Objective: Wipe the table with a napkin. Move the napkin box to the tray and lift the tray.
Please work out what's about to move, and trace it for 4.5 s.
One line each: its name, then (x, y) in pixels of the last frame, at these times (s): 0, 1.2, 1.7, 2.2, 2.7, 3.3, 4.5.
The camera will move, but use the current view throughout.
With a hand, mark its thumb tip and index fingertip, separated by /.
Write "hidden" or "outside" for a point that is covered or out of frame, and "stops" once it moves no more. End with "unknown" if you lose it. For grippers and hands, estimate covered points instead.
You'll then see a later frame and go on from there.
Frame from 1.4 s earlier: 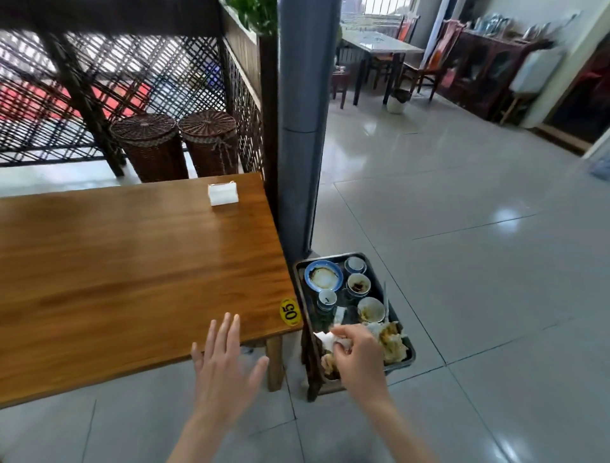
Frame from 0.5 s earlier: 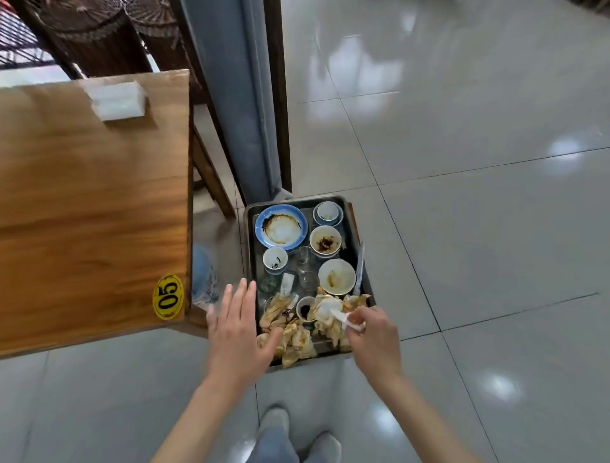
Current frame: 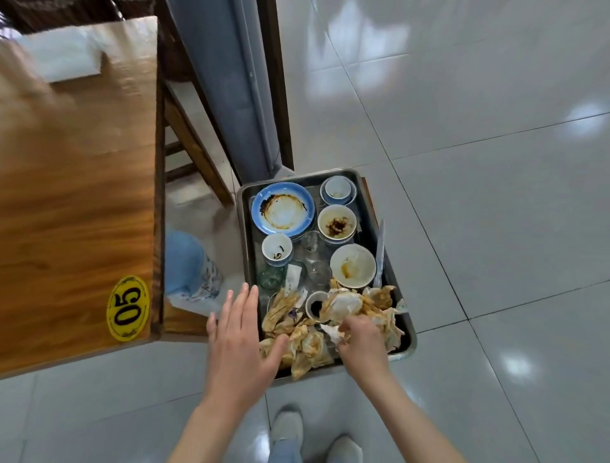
white napkin pack: (61, 54) (61, 54) (61, 54) (61, 54) (61, 54) (61, 54) (175, 140)
left hand: (287, 331)/(254, 282) (324, 256)/(264, 197) (391, 217)/(319, 190) (328, 174)/(252, 171) (218, 99)/(132, 106) (209, 127)/(134, 141) (280, 197)/(237, 251)
right hand: (342, 337)/(339, 328) (383, 266)/(384, 231) (501, 186)/(475, 154) (400, 115)/(370, 99) (248, 67)/(225, 51) (120, 53)/(101, 36) (211, 126)/(213, 118)

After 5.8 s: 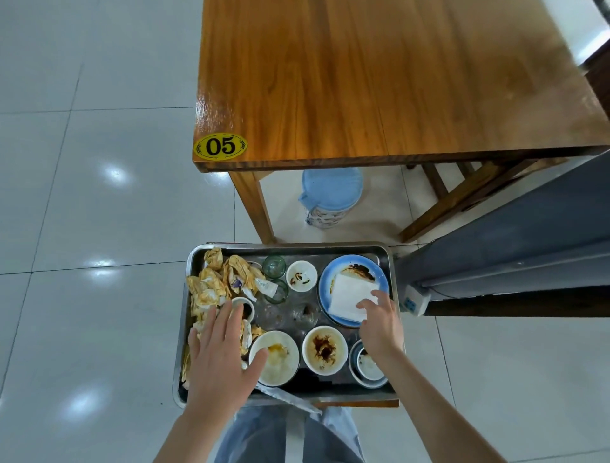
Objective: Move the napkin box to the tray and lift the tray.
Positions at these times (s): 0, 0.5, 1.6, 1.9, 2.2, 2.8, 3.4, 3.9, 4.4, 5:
metal tray with dirty dishes: (291, 322) (291, 322) (293, 323) (291, 324) (292, 324) (292, 328) (301, 348) (329, 377) (358, 440) outside
left hand: (266, 343)/(240, 300) (258, 313)/(231, 282) (192, 316)/(184, 312) (189, 321)/(180, 308) (186, 322)/(180, 309) (185, 326)/(178, 312) (182, 334)/(176, 316) (201, 336)/(193, 315) (238, 339)/(242, 316) (365, 461)/(374, 422)
right hand: (369, 318)/(360, 302) (388, 322)/(399, 304) (399, 322)/(402, 312) (397, 317)/(401, 310) (398, 318)/(401, 309) (398, 322)/(399, 316) (426, 352)/(422, 342) (491, 436)/(486, 421) outside outside

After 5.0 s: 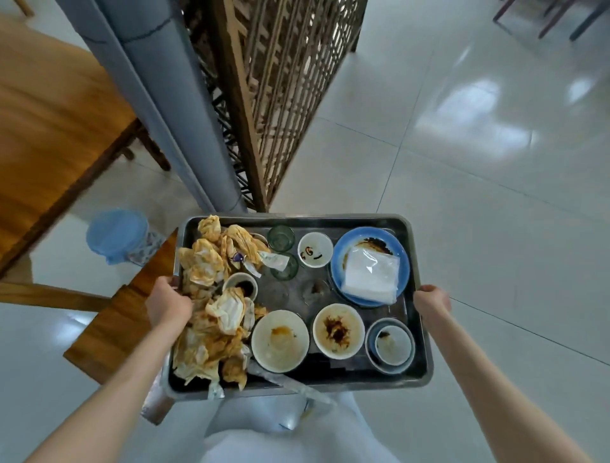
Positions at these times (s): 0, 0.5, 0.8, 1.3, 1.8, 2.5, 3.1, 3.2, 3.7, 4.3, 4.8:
metal tray with dirty dishes: (298, 301) (396, 285) (436, 250) (488, 158) (521, 81) outside outside outside outside outside outside
left hand: (180, 298)/(174, 284) (290, 257)/(281, 245) (339, 210)/(332, 198) (406, 111)/(400, 103) (452, 45)/(445, 39) outside outside outside outside outside outside
right hand: (416, 298)/(416, 289) (516, 307)/(517, 300) (552, 284)/(553, 281) (592, 198)/(591, 200) outside outside outside outside outside outside outside

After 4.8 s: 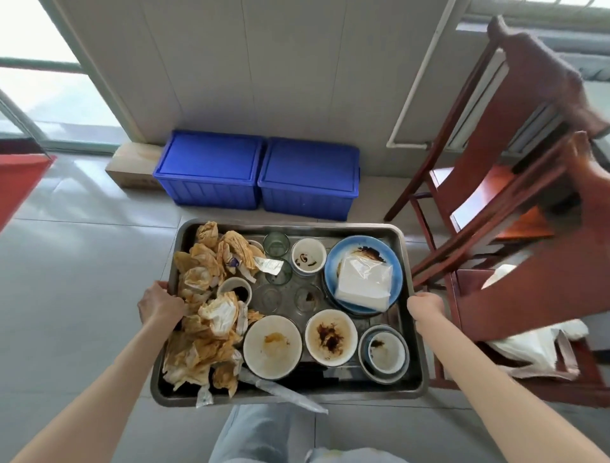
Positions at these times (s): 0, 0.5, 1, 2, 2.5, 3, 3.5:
metal tray with dirty dishes: (291, 309) (283, 191) (298, 135) (309, 152) (308, 160) stops
left hand: (171, 303)/(163, 288) (196, 176)/(191, 169) (229, 124)/(225, 121) (259, 141)/(258, 141) (262, 150)/(261, 150) stops
right hand: (410, 302)/(413, 293) (376, 199)/(380, 199) (371, 141)/(374, 142) (360, 158)/(363, 159) (355, 164)/(352, 163) stops

